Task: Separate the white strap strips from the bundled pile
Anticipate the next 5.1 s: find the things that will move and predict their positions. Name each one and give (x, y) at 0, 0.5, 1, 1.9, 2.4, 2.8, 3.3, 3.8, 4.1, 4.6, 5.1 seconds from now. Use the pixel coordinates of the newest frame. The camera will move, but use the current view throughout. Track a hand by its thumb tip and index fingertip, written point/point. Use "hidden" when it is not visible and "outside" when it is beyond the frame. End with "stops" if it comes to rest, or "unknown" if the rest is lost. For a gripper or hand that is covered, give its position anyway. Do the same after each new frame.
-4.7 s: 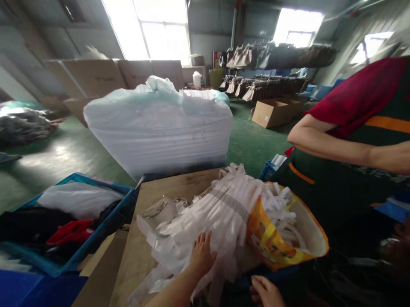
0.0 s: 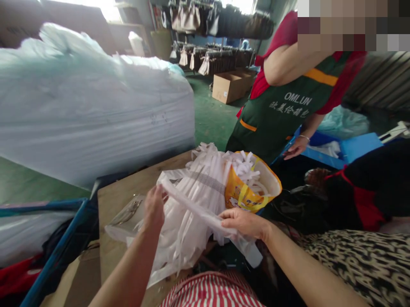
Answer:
translucent white strap strip: (208, 218) (194, 228) (178, 239) (200, 223) (206, 229) (212, 235) (201, 229) (202, 224) (200, 227) (201, 226) (199, 223)
left hand: (163, 183)/(163, 183) (122, 205)/(131, 203) (156, 204)/(165, 205) (197, 221)/(206, 222) (197, 219)/(195, 209) (201, 233)/(202, 230) (184, 217)/(196, 218) unknown
right hand: (222, 226)/(216, 227) (217, 244)/(209, 246) unknown

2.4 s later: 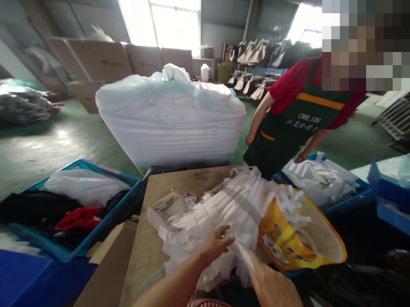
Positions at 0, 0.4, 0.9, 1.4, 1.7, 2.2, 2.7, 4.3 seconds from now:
translucent white strap strip: (243, 256) (249, 266) (238, 252) (239, 247) (238, 250) (239, 250) (237, 245) (232, 231)
left hand: (235, 239)/(232, 228) (240, 257)/(239, 254) (224, 231)/(235, 238) unknown
right hand: (256, 271)/(249, 256) (265, 279)/(254, 265) (253, 275)/(246, 258) (251, 276)/(246, 261) (255, 275)/(248, 258) (256, 269)/(250, 256) (258, 269)/(251, 252) (241, 251)/(234, 246)

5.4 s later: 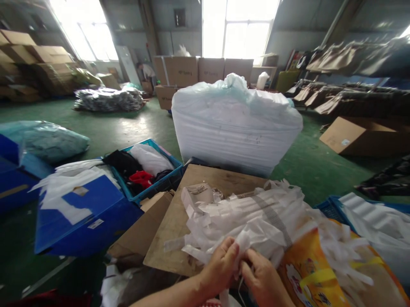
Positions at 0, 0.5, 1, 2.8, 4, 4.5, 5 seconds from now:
translucent white strap strip: (242, 246) (267, 250) (282, 269) (282, 244) outside outside outside
right hand: (243, 256)/(242, 265) (250, 266)/(249, 280) (268, 289)/(260, 278) (281, 234)/(277, 252) (312, 295)/(293, 270) (320, 299)/(290, 276) outside/(284, 302)

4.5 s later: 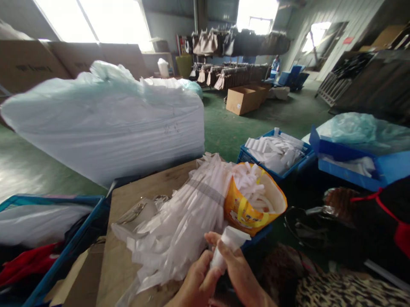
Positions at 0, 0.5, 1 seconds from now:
translucent white strap strip: (223, 252) (228, 264) (207, 264)
left hand: (219, 266)/(221, 266) (225, 277)/(230, 279) (205, 276)/(212, 278)
right hand: (221, 243)/(209, 238) (230, 269)/(213, 261) (204, 270)/(191, 262)

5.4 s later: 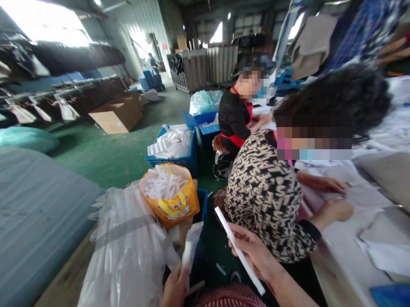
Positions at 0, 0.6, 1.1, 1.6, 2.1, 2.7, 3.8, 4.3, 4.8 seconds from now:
translucent white strap strip: (188, 256) (203, 241) (134, 277) hidden hidden hidden hidden hidden outside
thin white stick: (239, 250) (276, 256) (228, 268) outside outside hidden hidden hidden hidden
left hand: (193, 255)/(194, 264) (208, 226)/(206, 231) (134, 268)/(139, 274) unknown
right hand: (234, 240)/(228, 226) (262, 243)/(260, 239) (217, 259)/(217, 260) outside outside outside unknown

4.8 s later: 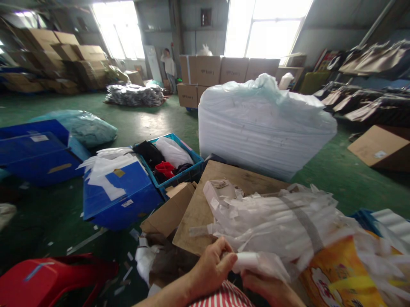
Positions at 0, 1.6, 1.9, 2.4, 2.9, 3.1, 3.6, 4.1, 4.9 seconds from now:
translucent white strap strip: (250, 262) (245, 215) (243, 216) (244, 224) (246, 228) (244, 232) (246, 235) (233, 232) (255, 233)
left hand: (232, 256)/(231, 260) (242, 219)/(243, 227) (239, 221)/(243, 226) (242, 223)/(242, 230) (244, 225)/(248, 232) (242, 228)/(249, 235) (245, 229)/(245, 234) (231, 229)/(231, 234) (204, 254)/(198, 262)

